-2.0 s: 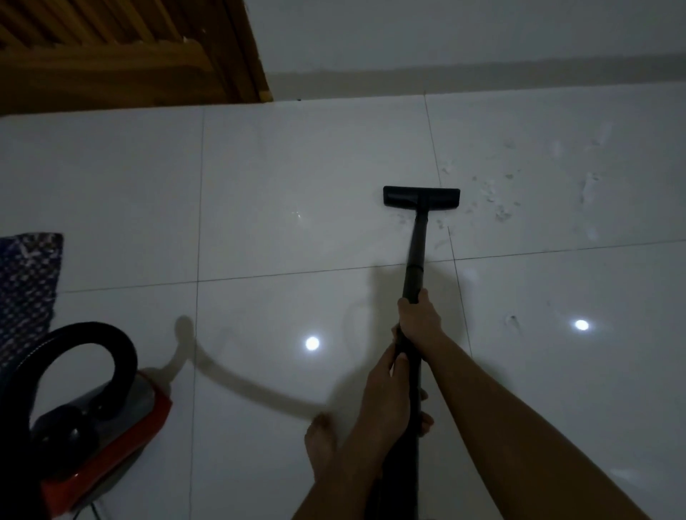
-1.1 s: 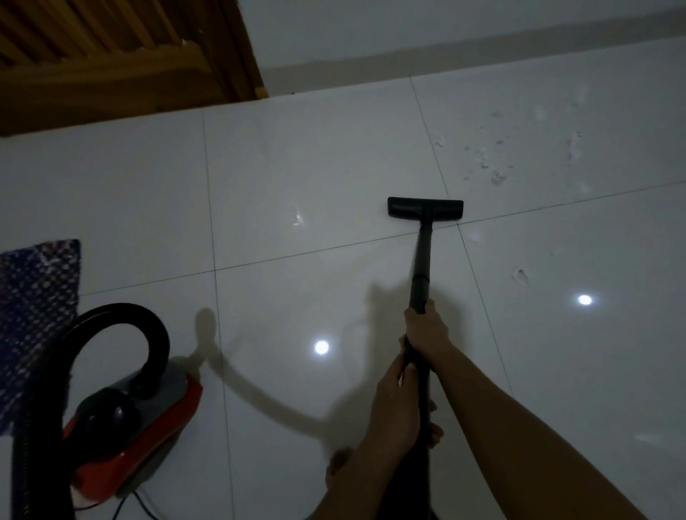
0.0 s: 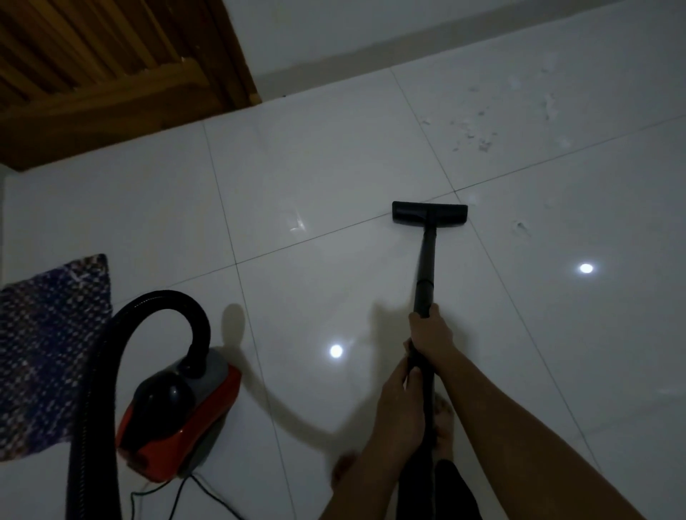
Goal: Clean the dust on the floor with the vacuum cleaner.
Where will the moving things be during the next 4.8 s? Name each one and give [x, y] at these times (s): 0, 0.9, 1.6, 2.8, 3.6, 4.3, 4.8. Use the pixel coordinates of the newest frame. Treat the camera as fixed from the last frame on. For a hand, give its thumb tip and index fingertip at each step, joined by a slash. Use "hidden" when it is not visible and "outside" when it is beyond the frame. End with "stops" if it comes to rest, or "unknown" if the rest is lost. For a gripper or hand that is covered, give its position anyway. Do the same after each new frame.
black vacuum wand with floor head and hose: [423, 298] [517, 338] [570, 256] [495, 405] [537, 253] [482, 157] [476, 112]
left hand: [420, 363]/[432, 345] [517, 404]/[549, 413] [578, 299]/[576, 298] [485, 491]/[493, 471] [554, 307]/[554, 304] [499, 189]/[499, 188] [492, 138]/[496, 133]
right hand: [415, 312]/[427, 300] [495, 349]/[509, 338] [552, 269]/[566, 262] [473, 412]/[485, 401] [520, 272]/[529, 259] [471, 179]/[481, 169] [466, 137]/[475, 128]

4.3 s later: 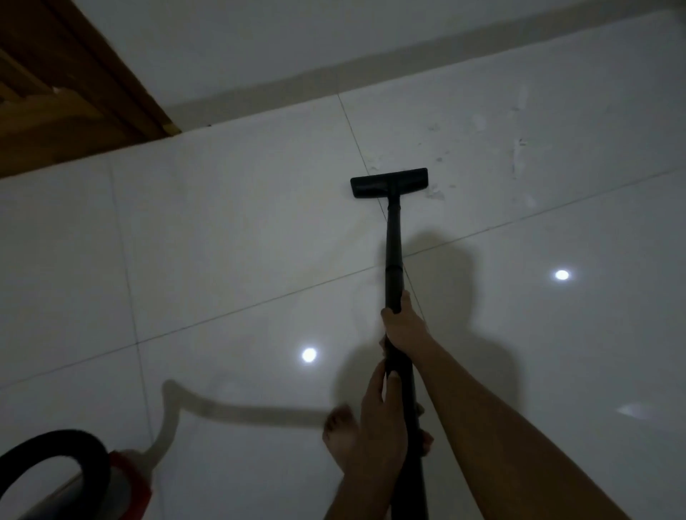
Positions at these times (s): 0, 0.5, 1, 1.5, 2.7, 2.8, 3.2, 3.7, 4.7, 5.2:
black vacuum wand with floor head and hose: [394, 289] [395, 220] [431, 144] [455, 96] [489, 109] [491, 115] [492, 135] [498, 185] [512, 286] [500, 351]
left hand: [398, 369]/[404, 354] [400, 282]/[408, 269] [456, 187]/[456, 188] [475, 125]/[479, 126] [515, 139]/[511, 141] [517, 148]/[515, 149] [516, 174]/[517, 172] [522, 231]/[523, 226] [537, 363]/[539, 347] [515, 448]/[531, 436]
right hand: [384, 310]/[403, 286] [385, 245]/[403, 224] [423, 170]/[432, 156] [443, 123]/[450, 112] [473, 135]/[481, 123] [474, 143]/[482, 131] [475, 163]/[482, 149] [481, 209]/[489, 193] [492, 303]/[502, 279] [480, 363]/[490, 338]

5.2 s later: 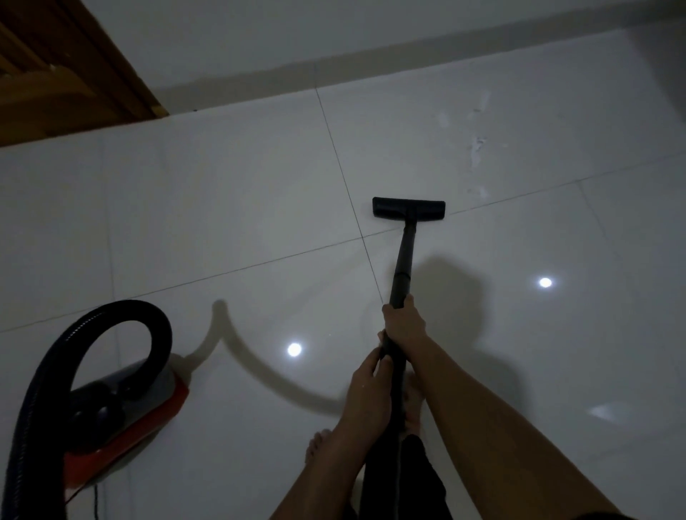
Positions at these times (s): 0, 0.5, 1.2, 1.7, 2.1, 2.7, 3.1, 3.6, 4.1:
black vacuum wand with floor head and hose: [400, 289] [409, 294] [446, 326] [478, 293] [491, 219] [460, 129] [481, 98] [495, 66] [487, 72]
left hand: [391, 352]/[408, 347] [396, 353]/[411, 349] [435, 390]/[451, 386] [473, 347]/[475, 338] [493, 262]/[494, 256] [460, 149]/[456, 158] [479, 122]/[486, 117] [502, 81]/[500, 94] [491, 90]/[506, 85]
right hand: [390, 304]/[406, 289] [397, 306]/[418, 292] [431, 338]/[449, 327] [460, 305]/[479, 293] [473, 238]/[488, 226] [445, 149]/[462, 144] [466, 120]/[482, 115] [481, 87]/[492, 81] [470, 97]/[481, 94]

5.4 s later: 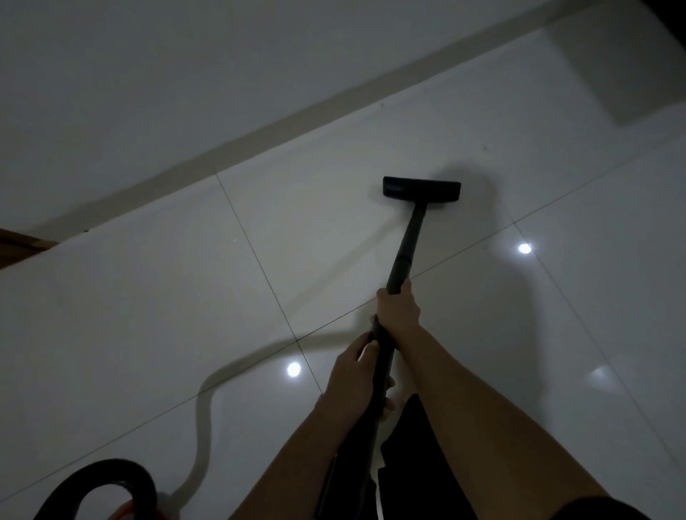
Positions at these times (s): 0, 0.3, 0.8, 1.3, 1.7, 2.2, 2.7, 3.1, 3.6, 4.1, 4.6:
black vacuum wand with floor head and hose: [399, 274] [404, 290] [423, 251] [487, 189] [500, 154] [478, 190] [352, 286] [364, 251] [427, 216] [469, 295] [445, 370]
left hand: [376, 339]/[389, 331] [378, 352]/[391, 346] [411, 303]/[427, 300] [477, 229]/[483, 233] [489, 186]/[498, 184] [468, 226]/[479, 222] [325, 353]/[331, 339] [347, 310]/[356, 298] [414, 261]/[417, 255] [446, 344]/[470, 345] [415, 442]/[423, 422]
right hand: [384, 293]/[405, 274] [385, 304]/[410, 289] [405, 269]/[424, 254] [468, 208]/[486, 198] [478, 175]/[495, 168] [457, 212]/[475, 202] [336, 303]/[361, 287] [351, 269]/[370, 254] [412, 231]/[428, 220] [448, 304]/[464, 296] [423, 376]/[441, 363]

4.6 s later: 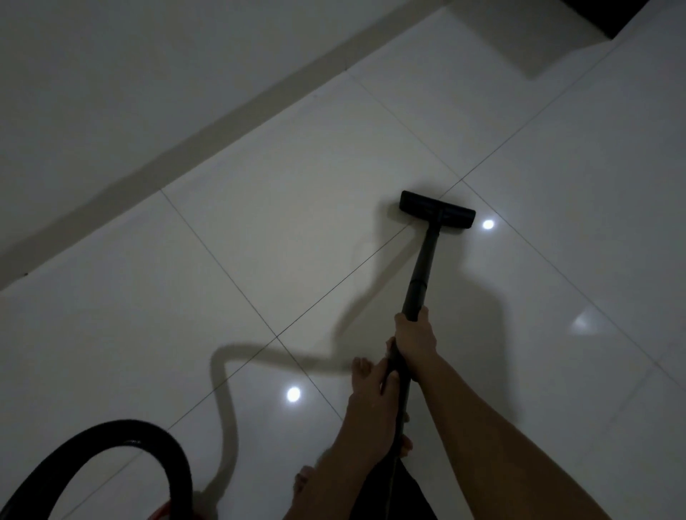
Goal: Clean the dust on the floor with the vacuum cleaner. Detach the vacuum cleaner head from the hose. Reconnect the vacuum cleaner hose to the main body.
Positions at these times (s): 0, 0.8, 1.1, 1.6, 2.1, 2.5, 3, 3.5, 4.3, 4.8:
black vacuum wand with floor head and hose: [414, 300] [318, 355] [285, 341] [244, 338] [177, 396] outside outside outside outside outside
left hand: [394, 366]/[401, 349] [305, 403]/[303, 362] [272, 366]/[270, 337] [235, 365]/[207, 343] [144, 419]/[63, 456] outside outside outside outside outside
right hand: [397, 317]/[414, 303] [327, 335]/[346, 315] [294, 355]/[284, 317] [273, 335]/[260, 310] [212, 398]/[205, 368] outside/[90, 503] outside [74, 503]/[56, 469] outside/[54, 487] outside/[41, 498]

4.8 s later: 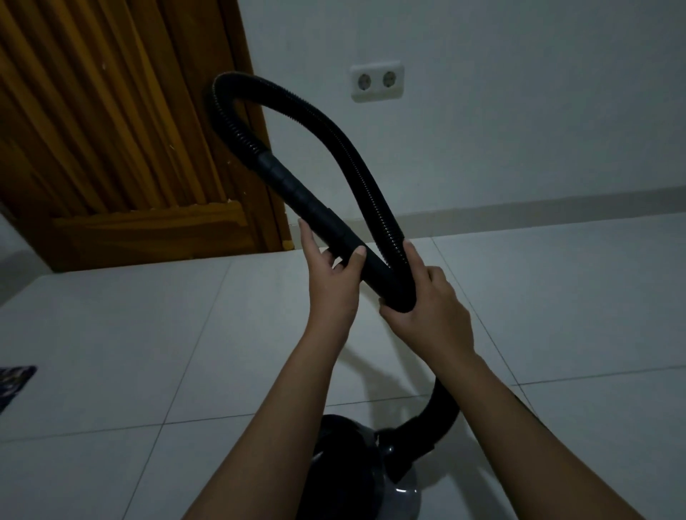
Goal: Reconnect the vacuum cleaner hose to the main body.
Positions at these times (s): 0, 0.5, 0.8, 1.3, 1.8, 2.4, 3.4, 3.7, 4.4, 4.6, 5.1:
black vacuum wand with floor head and hose: [386, 282] [376, 275] [350, 276] [333, 284] [334, 286] [336, 291] [353, 284] [356, 281] outside hidden hidden
red and black vacuum cleaner body: [345, 477] [345, 477] [345, 477] [345, 477] [345, 477] [345, 477] [335, 477] [333, 478] outside hidden hidden
left hand: [365, 249]/[310, 209] [226, 397]/[220, 379] [221, 516]/[208, 504] [239, 488]/[211, 487] [248, 472]/[225, 466] [252, 470]/[226, 465] [341, 419]/[336, 379] [335, 425]/[338, 380] outside unknown
right hand: [383, 301]/[410, 237] [371, 291]/[392, 235] [347, 290]/[363, 232] [330, 296]/[339, 240] [332, 299]/[339, 242] [336, 305]/[338, 248] [352, 294]/[356, 237] [354, 292]/[359, 233] outside unknown

